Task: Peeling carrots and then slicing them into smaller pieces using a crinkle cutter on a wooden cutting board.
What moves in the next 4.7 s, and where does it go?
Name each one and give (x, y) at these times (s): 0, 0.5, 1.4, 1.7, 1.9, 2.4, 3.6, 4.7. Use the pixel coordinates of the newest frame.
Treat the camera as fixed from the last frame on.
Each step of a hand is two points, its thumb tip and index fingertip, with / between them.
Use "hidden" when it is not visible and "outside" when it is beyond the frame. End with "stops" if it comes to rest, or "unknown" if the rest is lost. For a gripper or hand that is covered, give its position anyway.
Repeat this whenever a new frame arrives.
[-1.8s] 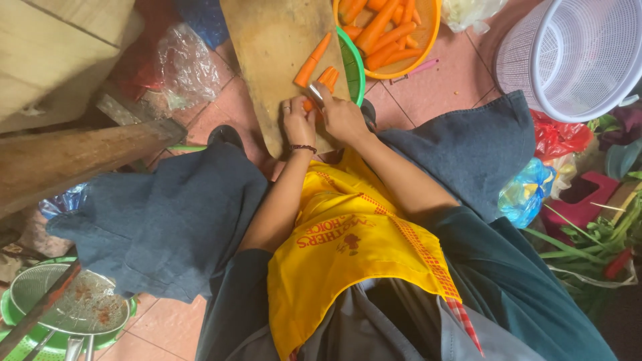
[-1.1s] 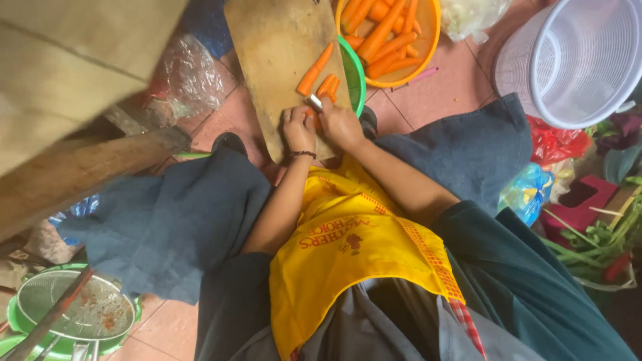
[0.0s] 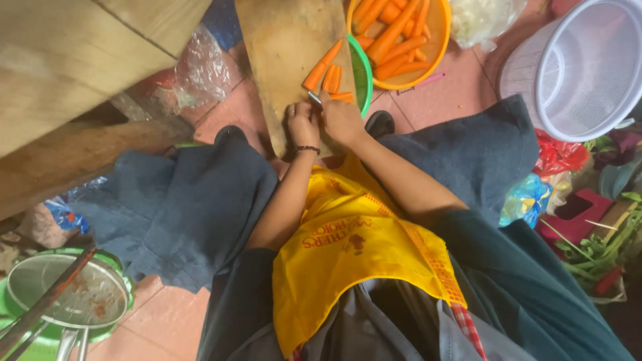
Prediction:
metal crinkle cutter: (315, 98) (322, 100) (330, 97) (331, 98) (332, 98) (332, 96) (327, 102) (319, 102)
carrot piece cut into sticks: (316, 116) (318, 119) (328, 104) (329, 104) (329, 102) (328, 102) (329, 109) (333, 103)
left hand: (312, 113)/(309, 108) (311, 116)/(306, 109) (318, 119)/(313, 98) (318, 117)/(316, 104) (319, 119)/(316, 103) (321, 119)/(322, 104) (320, 115)/(321, 106) (315, 112)/(317, 108)
right hand: (322, 115)/(324, 101) (326, 113)/(330, 95) (339, 108)/(339, 97) (333, 110)/(340, 101) (335, 108)/(340, 101) (335, 109)/(340, 100) (332, 111)/(336, 105) (326, 112)/(327, 100)

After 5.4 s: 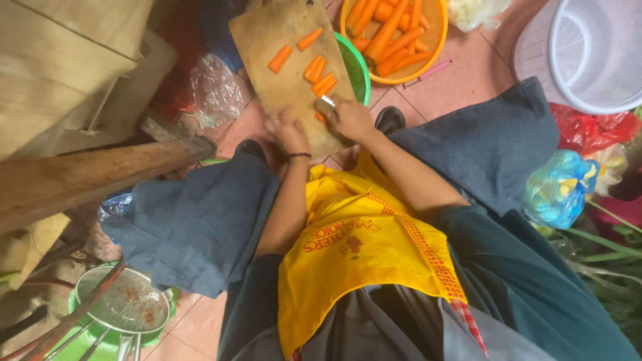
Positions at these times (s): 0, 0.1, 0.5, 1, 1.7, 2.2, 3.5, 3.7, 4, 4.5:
metal crinkle cutter: (326, 103) (324, 95) (324, 106) (328, 104) (315, 97) (314, 104) (339, 82) (337, 89) (331, 101) (333, 102)
carrot piece cut into sticks: (321, 116) (321, 116) (321, 116) (321, 116) (321, 116) (321, 116) (318, 115) (319, 111) (330, 94) hidden
split carrot chunk: (324, 85) (324, 85) (320, 87) (293, 102) (308, 111) (308, 114) (317, 122) (316, 118) (313, 115) (305, 112)
left hand: (306, 118)/(307, 111) (303, 118)/(304, 109) (307, 102)/(308, 94) (289, 106)/(297, 95) (313, 117)/(310, 106) (311, 115)/(309, 105) (308, 118)/(317, 104) (307, 116)/(317, 103) (312, 122)/(308, 103) (308, 121)/(305, 99)
right hand: (327, 111)/(333, 100) (328, 109)/(333, 98) (332, 116)/(332, 103) (333, 116)/(335, 104) (322, 108)/(325, 99) (322, 110)/(324, 104) (335, 95)/(345, 77) (336, 100)/(343, 84) (335, 112)/(337, 99) (480, 59)/(503, 31)

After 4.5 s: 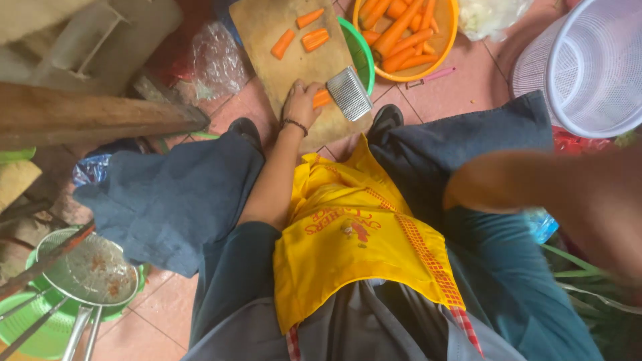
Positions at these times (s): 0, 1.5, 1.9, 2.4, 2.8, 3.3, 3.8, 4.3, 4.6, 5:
metal crinkle cutter: (348, 94) (351, 90) (340, 94) (337, 93) (328, 98) (332, 95) (323, 99) stops
split carrot chunk: (321, 98) (323, 104) (323, 107) (328, 105) (328, 109) (329, 108) (325, 109) (320, 110) stops
left hand: (320, 109)/(321, 87) (317, 119)/(315, 97) (320, 120)/(315, 99) (324, 119)/(327, 96) (324, 118)/(326, 99) (327, 118)/(326, 99) (322, 114)/(320, 98) (320, 114)/(318, 102) stops
right hand: (502, 68)/(526, 44) (354, 102)/(376, 69) (338, 112)/(356, 80) (340, 107)/(345, 95) (340, 110)/(342, 101) (339, 106)/(344, 100) (336, 107)/(337, 96) (331, 107)/(333, 94) (330, 109)/(332, 95) (332, 106)/(338, 98)

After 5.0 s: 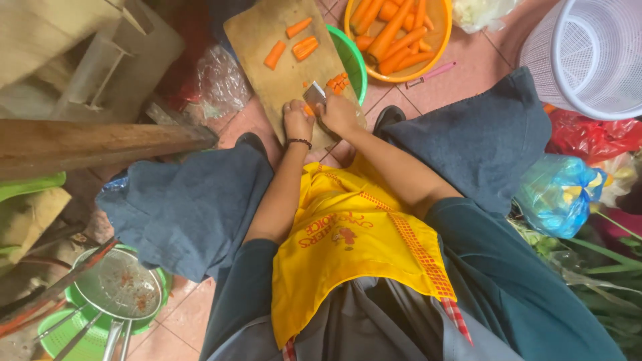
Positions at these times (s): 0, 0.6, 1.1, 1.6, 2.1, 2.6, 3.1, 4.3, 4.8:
metal crinkle cutter: (315, 95) (348, 79) (362, 77) (350, 74) (338, 75) (316, 83) (308, 89) (316, 86) (306, 96)
split carrot chunk: (309, 110) (316, 103) (335, 83) hidden hidden hidden hidden hidden hidden
sliced carrot chunk: (305, 47) (305, 47) (305, 47) (313, 56) (310, 118) (313, 99) (313, 104) stops
left hand: (310, 116)/(304, 105) (319, 121)/(298, 84) (345, 97)/(326, 67) (307, 68)/(310, 50) (305, 115)/(313, 104) (311, 99)/(306, 92) (311, 102)/(309, 97) stops
right hand: (321, 105)/(326, 97) (356, 91)/(359, 85) (362, 88)/(370, 82) (354, 84)/(362, 79) (344, 86)/(350, 78) (320, 95)/(324, 82) (318, 100)/(318, 89) (320, 98)/(322, 84) (317, 102)/(317, 94)

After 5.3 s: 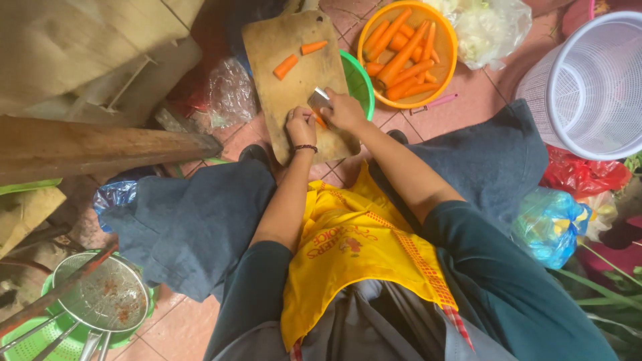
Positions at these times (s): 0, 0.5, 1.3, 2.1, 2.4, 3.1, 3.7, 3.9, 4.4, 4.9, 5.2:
metal crinkle cutter: (319, 98) (325, 92) (342, 99) (337, 96) (333, 102) (340, 105) (337, 111) (332, 111) (331, 107) (331, 106) (327, 110)
sliced carrot chunk: (319, 120) (318, 115) (327, 115) (331, 117) (330, 119) (333, 124) (333, 128) (333, 125) (331, 122) stops
left hand: (313, 115)/(309, 113) (307, 115)/(307, 107) (329, 126)/(315, 105) (331, 126)/(328, 108) (330, 125)/(332, 109) (333, 132)/(331, 116) (335, 133)/(331, 121) (332, 130)/(330, 117) (334, 125)/(328, 116) stops
right hand: (322, 112)/(326, 96) (326, 103)/(333, 88) (344, 109)/(350, 98) (341, 108)/(344, 96) (344, 113)/(342, 101) (344, 117)/(346, 105) (341, 122)/(344, 108) (340, 122)/(342, 112) (337, 119)/(341, 107) (335, 117)/(340, 104) (333, 121)/(337, 110)

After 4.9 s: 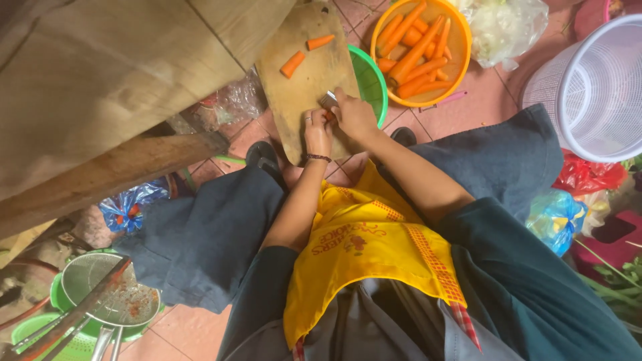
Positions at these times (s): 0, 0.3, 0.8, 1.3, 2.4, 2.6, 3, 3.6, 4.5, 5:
metal crinkle cutter: (329, 98) (325, 102) (348, 94) (414, 90) (331, 94) (327, 95) (325, 96) (335, 93) (326, 97) (324, 100)
sliced carrot chunk: (329, 115) (327, 114) (329, 105) (353, 91) hidden hidden hidden hidden hidden hidden
thick tapered carrot section: (292, 64) (292, 64) (292, 64) (292, 64) (325, 108) (325, 107) (327, 111) (328, 117) (327, 112) (324, 112)
left hand: (329, 120)/(325, 111) (328, 120)/(323, 112) (328, 121)/(320, 103) (354, 108)/(348, 77) (321, 108)/(316, 96) (322, 107)/(316, 100) (328, 110)/(323, 105) (329, 115)/(321, 107) (323, 110)/(323, 103) (322, 110)/(319, 106)
right hand: (334, 109)/(339, 96) (331, 113)/(335, 102) (349, 102)/(360, 83) (413, 88)/(427, 74) (335, 105)/(339, 93) (332, 106)/(335, 94) (333, 108)/(336, 97) (336, 102)/(343, 86) (332, 109)/(334, 94) (329, 110)/(332, 97)

